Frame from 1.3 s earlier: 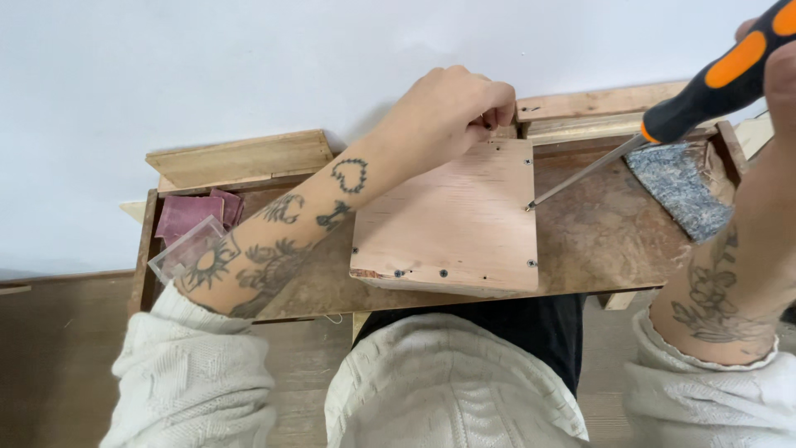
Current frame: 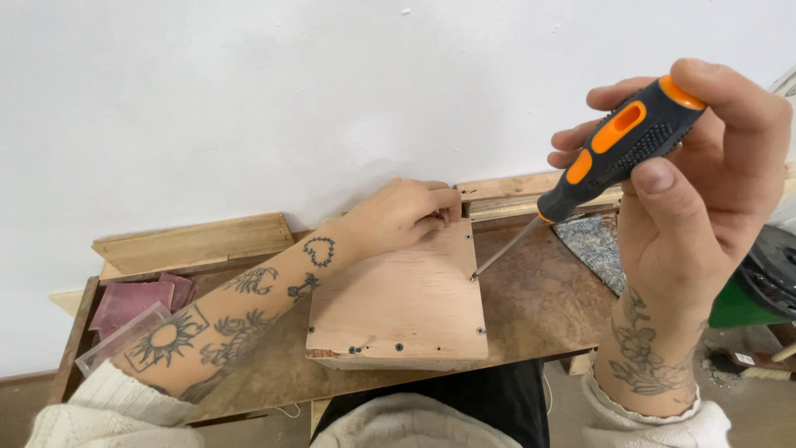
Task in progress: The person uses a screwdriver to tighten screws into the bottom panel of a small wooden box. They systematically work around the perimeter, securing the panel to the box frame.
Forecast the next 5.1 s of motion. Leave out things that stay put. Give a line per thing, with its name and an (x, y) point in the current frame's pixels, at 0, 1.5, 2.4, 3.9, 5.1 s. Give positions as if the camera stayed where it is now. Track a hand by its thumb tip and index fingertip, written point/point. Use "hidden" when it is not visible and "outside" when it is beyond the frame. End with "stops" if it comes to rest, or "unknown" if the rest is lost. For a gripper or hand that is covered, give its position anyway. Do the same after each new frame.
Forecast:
black and orange screwdriver: (578, 183) (543, 160) (568, 180) (603, 211) (527, 205)
metal screw: (473, 277) (458, 260) (457, 278) (469, 276) (456, 278)
right hand: (651, 159)/(684, 79) (581, 140)/(612, 58) (565, 146)/(653, 84) (720, 171)/(712, 155) (573, 199)/(552, 117)

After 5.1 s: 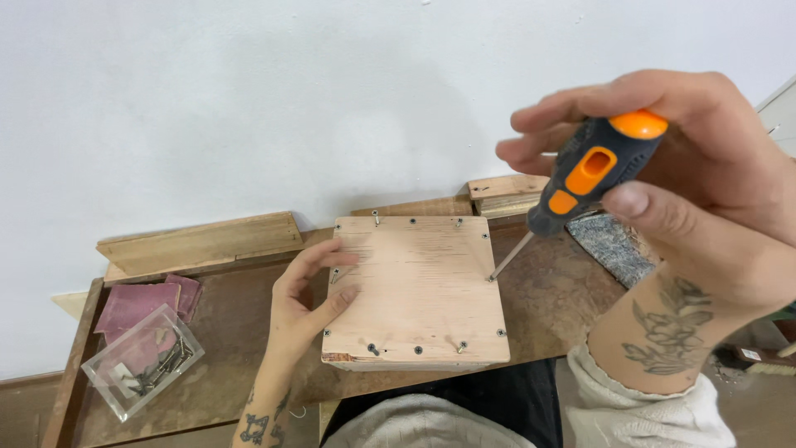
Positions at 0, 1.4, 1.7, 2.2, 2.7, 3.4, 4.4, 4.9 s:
black and orange screwdriver: (563, 199) (587, 191) (592, 188) (585, 196) (567, 203) (561, 178) (335, 146) (346, 134)
metal screw: (335, 275) (335, 275) (335, 275) (335, 275) (335, 275) (335, 273) (301, 286) (301, 288)
left hand: (355, 288)/(341, 244) (339, 289)/(347, 273) (340, 290)/(348, 276) (340, 290)/(347, 281) (341, 288)/(348, 280) (339, 275)/(350, 276) (333, 274)/(350, 277) (332, 276)/(350, 280)
right hand: (616, 191)/(593, 104) (648, 170)/(634, 76) (581, 144)/(647, 53) (583, 170)/(622, 84) (539, 185)/(587, 112) (595, 158)/(580, 84) (357, 57)/(346, 17) (370, 25)/(353, 8)

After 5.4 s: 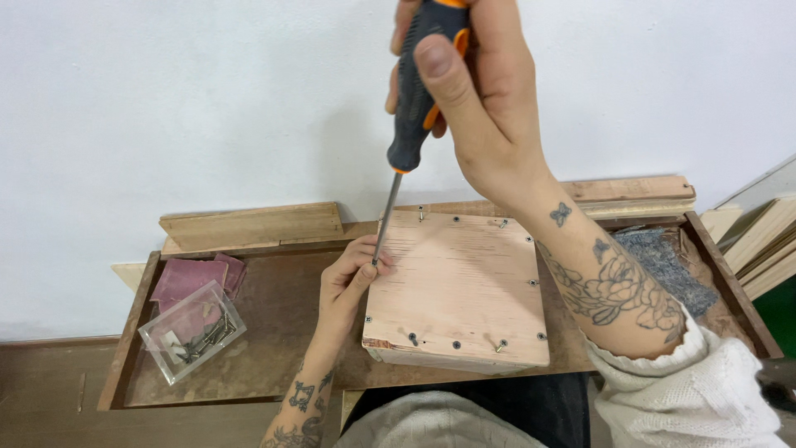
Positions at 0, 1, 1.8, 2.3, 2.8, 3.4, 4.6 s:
black and orange screwdriver: (413, 131) (376, 151) (377, 161) (392, 164) (377, 157) (399, 153) (368, 161)
left hand: (374, 266)/(390, 271) (366, 269)/(393, 267) (365, 278)/(393, 268) (365, 282)/(389, 269) (367, 283)/(393, 270) (365, 275)/(394, 263) (380, 290)/(388, 271)
right hand: (432, 45)/(417, 10) (338, 94)/(318, 16) (317, 120)/(313, 48) (324, 131)/(340, 62) (309, 136)/(339, 72) (328, 107)/(375, 68) (298, 163)/(348, 80)

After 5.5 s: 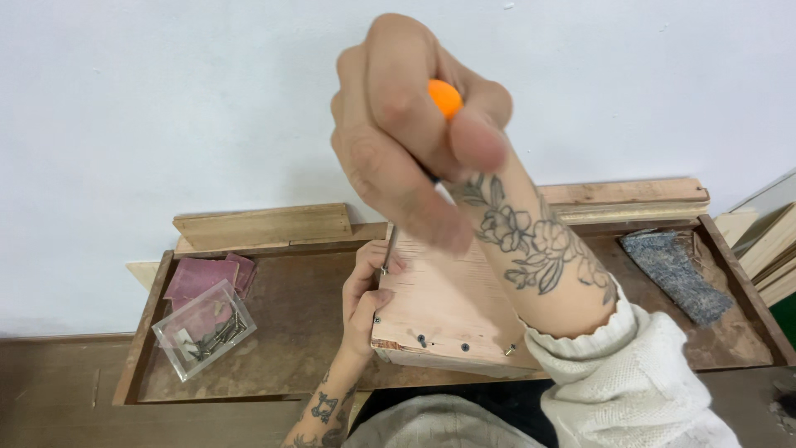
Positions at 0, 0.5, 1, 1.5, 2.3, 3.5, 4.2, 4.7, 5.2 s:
black and orange screwdriver: (419, 174) (408, 168) (392, 157) (397, 149) (357, 157) (374, 172) (338, 166) (467, 237) (470, 244)
metal screw: (384, 271) (387, 269) (389, 269) (385, 271) (363, 275) (349, 265) (378, 267) (361, 272) (361, 272)
left hand: (388, 295)/(394, 276) (388, 293)/(398, 275) (386, 293)/(396, 275) (388, 293)/(398, 277) (387, 290)/(399, 278) (389, 293)/(399, 280) (392, 293)/(403, 279) (429, 356)/(423, 325) (438, 339)/(440, 341)
right hand: (446, 160)/(438, 150) (384, 13)/(416, 119) (368, 19)/(414, 114) (352, 75)/(412, 109) (264, 15)/(312, 105) (321, 117)/(394, 132) (214, 97)/(289, 137) (430, 141)/(468, 182) (433, 162)/(468, 191)

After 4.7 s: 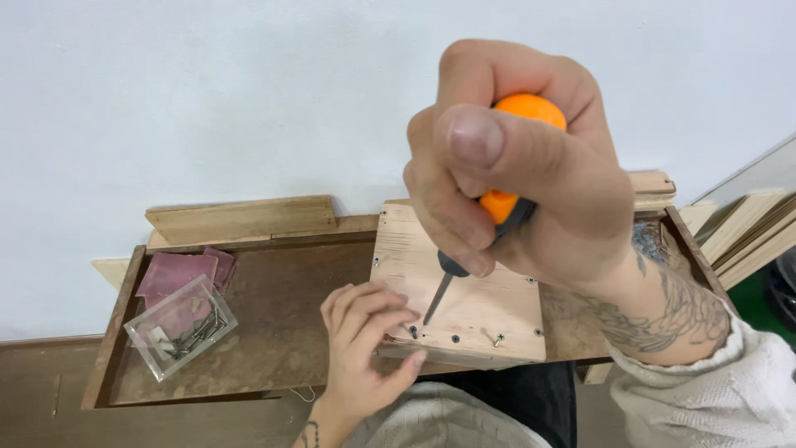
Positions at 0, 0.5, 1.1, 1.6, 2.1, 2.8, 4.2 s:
black and orange screwdriver: (483, 224) (487, 231) (509, 207) (474, 249) (475, 268) (462, 248) (442, 236)
left hand: (421, 348)/(414, 318) (430, 331)/(431, 334) (430, 331)/(428, 338) (432, 342)/(426, 332) (436, 353)/(412, 343) (414, 336)/(416, 343) (421, 344)/(414, 341)
right hand: (451, 127)/(480, 170) (456, 148)/(481, 179) (502, 79)/(525, 138) (502, 225)/(446, 159) (473, 298)/(441, 186) (455, 287)/(405, 175) (391, 231)/(463, 136)

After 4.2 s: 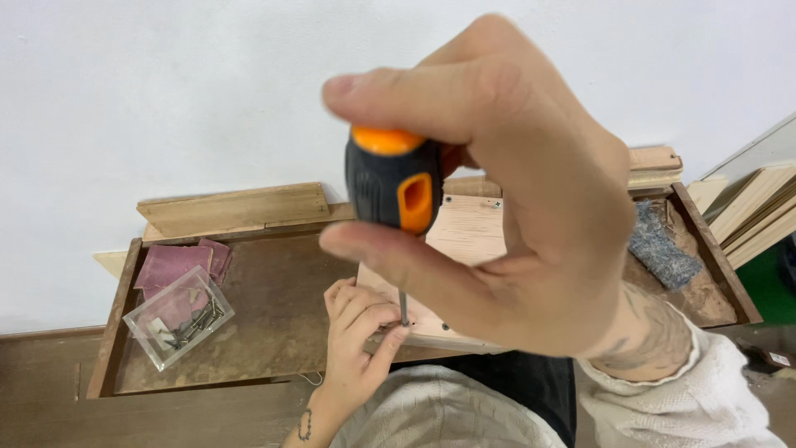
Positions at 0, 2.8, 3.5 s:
black and orange screwdriver: (396, 218) (411, 286) (440, 306)
left hand: (410, 329)/(404, 326) (396, 330)/(391, 252) (437, 346)/(410, 300)
right hand: (346, 214)/(408, 107) (669, 50)/outside (673, 112)/(693, 52)

